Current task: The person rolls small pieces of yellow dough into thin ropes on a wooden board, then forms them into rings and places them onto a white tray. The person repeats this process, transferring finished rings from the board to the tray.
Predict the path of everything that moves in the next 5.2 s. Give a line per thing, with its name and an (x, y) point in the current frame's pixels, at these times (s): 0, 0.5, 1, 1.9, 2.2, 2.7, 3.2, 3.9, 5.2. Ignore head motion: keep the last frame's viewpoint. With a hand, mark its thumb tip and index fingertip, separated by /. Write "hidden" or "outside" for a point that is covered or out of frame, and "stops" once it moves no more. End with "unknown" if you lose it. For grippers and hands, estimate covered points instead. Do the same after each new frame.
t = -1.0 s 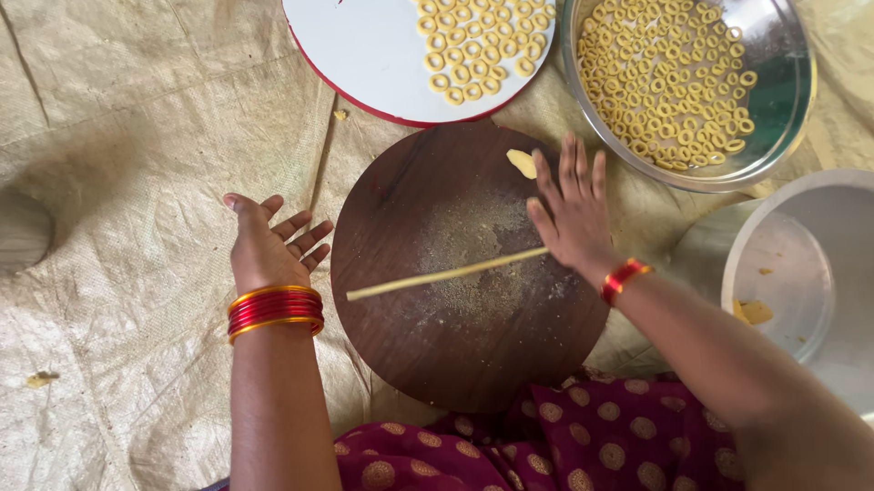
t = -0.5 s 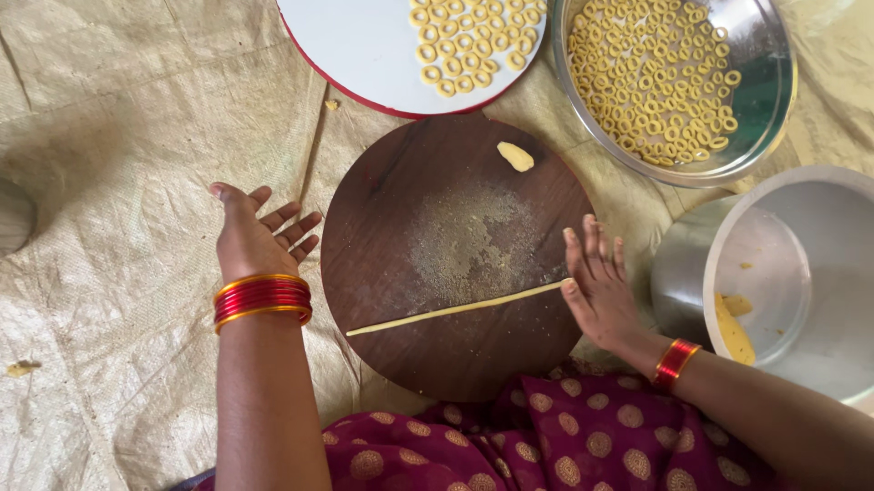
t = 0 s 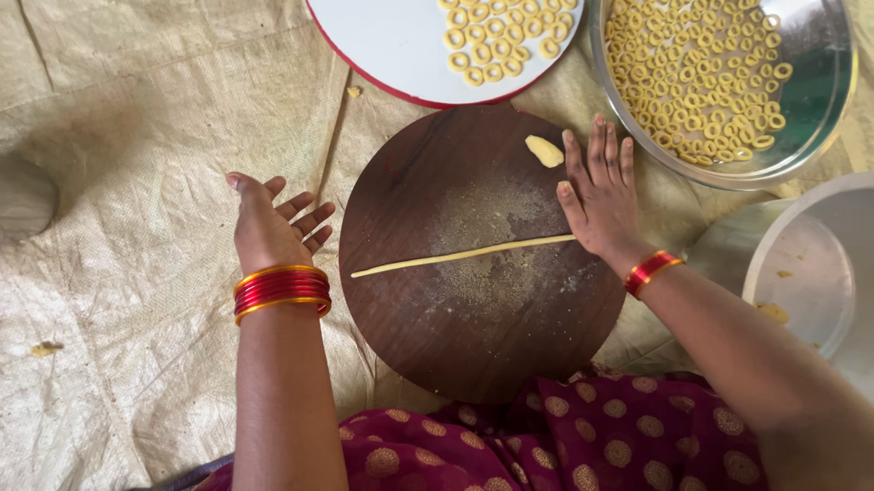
thin yellow dough rope: (475, 252) (492, 300) (476, 269) (484, 254) (489, 289) (496, 225) (508, 283) (499, 288) (490, 256)
left hand: (231, 177)/(283, 185) (227, 180)/(283, 187) (235, 183)/(291, 191) (267, 170)/(312, 183) (291, 165)/(321, 179) (291, 163)/(323, 176) (293, 165)/(326, 178) (270, 163)/(313, 175) (248, 162)/(292, 171)
right hand: (562, 188)/(572, 138) (523, 330)/(514, 273) (460, 251)/(466, 193) (421, 236)/(424, 179) (434, 330)/(427, 275) (390, 191)/(396, 136) (385, 341)/(375, 286) (361, 339)/(353, 280) (385, 233)/(395, 178)

